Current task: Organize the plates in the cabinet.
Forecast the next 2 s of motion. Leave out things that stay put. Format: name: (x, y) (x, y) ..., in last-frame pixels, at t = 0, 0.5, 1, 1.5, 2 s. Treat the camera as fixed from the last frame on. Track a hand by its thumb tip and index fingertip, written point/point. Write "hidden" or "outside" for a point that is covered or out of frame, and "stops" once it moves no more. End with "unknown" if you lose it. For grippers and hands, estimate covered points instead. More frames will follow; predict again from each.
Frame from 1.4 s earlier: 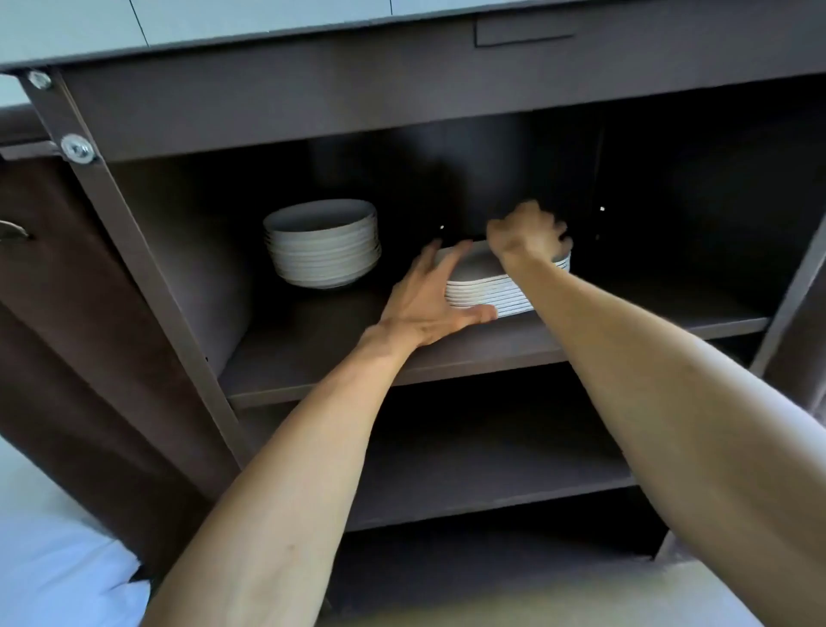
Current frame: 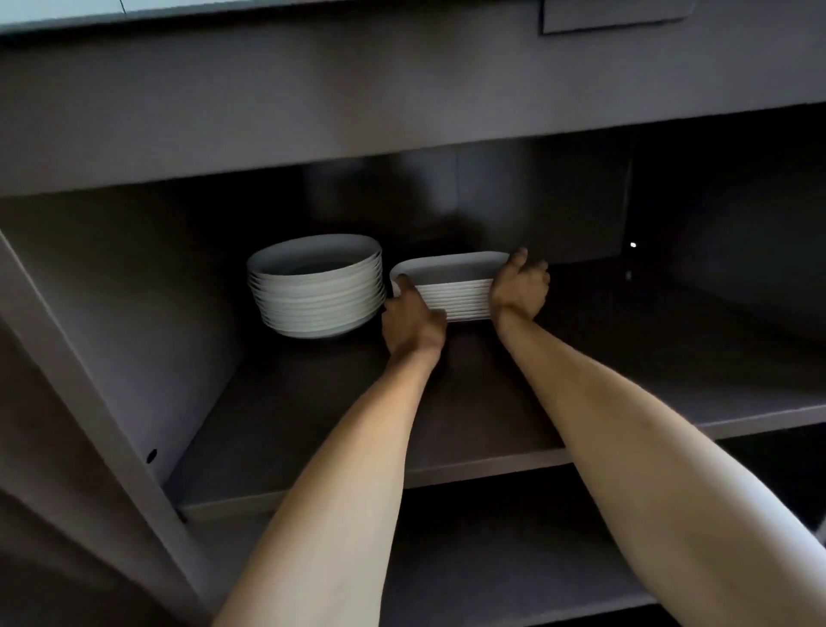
stack of white oblong plates: (454, 286) (445, 275) stops
left hand: (441, 308)/(399, 276) (433, 297)/(396, 268) (413, 290)/(389, 267) (365, 307)/(319, 243) (357, 328)/(319, 249)
right hand: (524, 249)/(528, 262) (492, 243)/(507, 248) (497, 247)/(513, 250) (463, 250)/(503, 249) (410, 302)/(414, 251)

